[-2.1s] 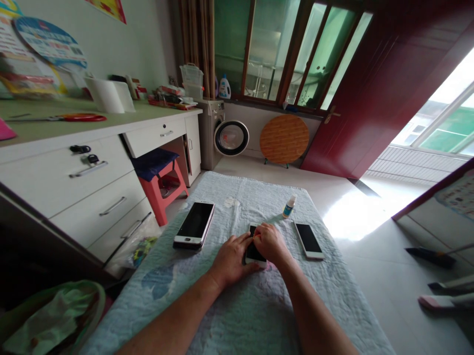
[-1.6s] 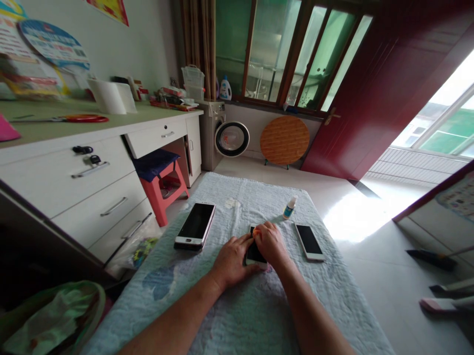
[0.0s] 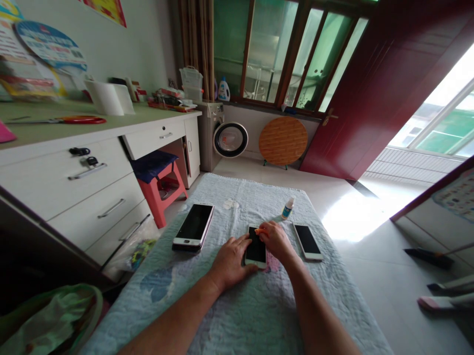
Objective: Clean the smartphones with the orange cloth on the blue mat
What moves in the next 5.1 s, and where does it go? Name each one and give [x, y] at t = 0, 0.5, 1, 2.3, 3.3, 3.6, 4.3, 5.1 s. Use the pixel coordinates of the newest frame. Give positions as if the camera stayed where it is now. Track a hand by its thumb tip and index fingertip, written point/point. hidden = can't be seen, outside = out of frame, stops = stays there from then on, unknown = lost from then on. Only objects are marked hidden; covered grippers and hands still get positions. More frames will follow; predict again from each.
orange cloth: [258, 232] [260, 230] [259, 230] [257, 228] [248, 227] [255, 225] [254, 225] [246, 232]
right hand: [261, 232]/[259, 233] [262, 232]/[257, 231] [262, 233]/[257, 233] [261, 228]/[256, 230] [252, 226]/[247, 229] [258, 224]/[255, 227] [257, 224]/[254, 230] [249, 232]/[244, 236]

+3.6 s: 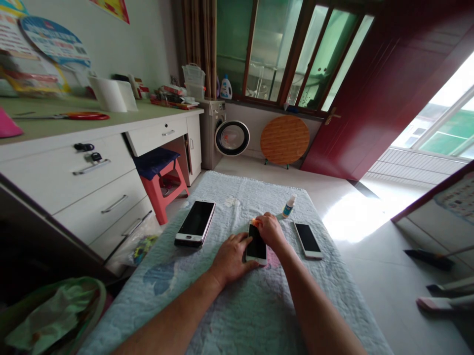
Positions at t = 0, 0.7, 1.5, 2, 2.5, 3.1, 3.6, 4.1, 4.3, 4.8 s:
orange cloth: [256, 223] [255, 223] [246, 229] [247, 241] [247, 255] [255, 255] stops
left hand: [264, 266]/[255, 239] [263, 266]/[257, 240] [262, 265]/[252, 231] [253, 262]/[254, 232] [253, 263]/[254, 241] [259, 266]/[255, 241] [259, 264]/[255, 241] stops
right hand: [259, 222]/[255, 225] [258, 222]/[255, 227] [250, 229]/[245, 233] [249, 249]/[241, 253] [251, 257]/[243, 264] [260, 258]/[253, 260] [257, 256]/[252, 259] [255, 254]/[250, 256] [255, 254]/[249, 254] [254, 253]/[247, 252]

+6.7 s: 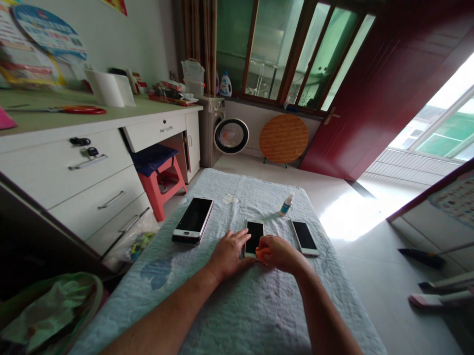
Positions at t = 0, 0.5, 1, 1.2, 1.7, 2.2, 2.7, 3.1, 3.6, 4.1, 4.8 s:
orange cloth: [261, 253] [257, 255] [252, 253] [253, 256] [259, 260] [253, 256] [252, 258] [255, 257] [255, 257] [253, 257] [251, 257]
left hand: [258, 262]/[252, 236] [253, 260]/[251, 236] [247, 258]/[252, 237] [249, 258]/[252, 236] [246, 260]/[251, 236] [248, 260]/[252, 237] [248, 260]/[252, 237] [247, 262]/[253, 238] [252, 260]/[253, 238] [250, 257]/[254, 238] [247, 254]/[254, 239]
right hand: [265, 257]/[262, 256] [261, 257]/[256, 257] [254, 256]/[251, 257] [257, 260]/[253, 259] [262, 264]/[257, 263] [255, 257]/[253, 258] [255, 260]/[251, 258] [258, 260]/[254, 260] [257, 259]/[255, 260] [253, 258]/[252, 259] [251, 257]/[250, 257]

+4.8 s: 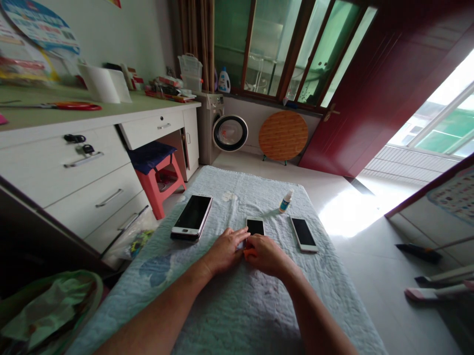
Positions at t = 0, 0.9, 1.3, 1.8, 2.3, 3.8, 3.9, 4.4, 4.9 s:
orange cloth: [250, 253] [262, 255] [263, 250] [259, 234] [258, 224] [253, 237] [253, 236] [255, 229] [253, 239]
left hand: [246, 250]/[253, 236] [240, 251]/[252, 235] [252, 265]/[252, 236] [252, 259]/[253, 234] [250, 259]/[254, 236] [257, 260]/[254, 234] [256, 260]/[254, 234] [251, 260]/[255, 233] [255, 261]/[253, 235]
right hand: [250, 253]/[249, 254] [265, 258]/[260, 256] [267, 254]/[263, 254] [261, 236]/[259, 231] [260, 225]/[257, 225] [255, 237]/[251, 239] [256, 236]/[252, 238] [257, 230]/[254, 232] [257, 240]/[253, 241]

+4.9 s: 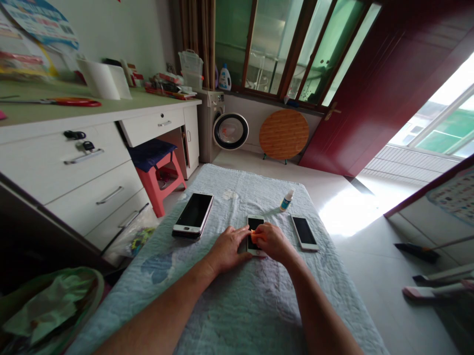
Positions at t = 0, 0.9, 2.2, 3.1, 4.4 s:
right hand: [258, 238]/[255, 239] [260, 231]/[256, 232] stops

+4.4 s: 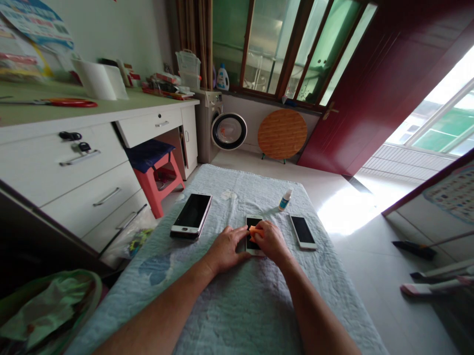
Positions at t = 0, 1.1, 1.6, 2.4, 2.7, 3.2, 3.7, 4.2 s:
orange cloth: [255, 232] [255, 232] [255, 232] [256, 249] [256, 235] [258, 223] [260, 235] [265, 257]
right hand: [258, 233]/[255, 233] [257, 233]/[255, 232] [256, 233]/[254, 232] [259, 249]/[253, 248] [258, 234]/[255, 234] [261, 220]/[257, 220] [265, 234]/[261, 234] [267, 255]/[263, 255]

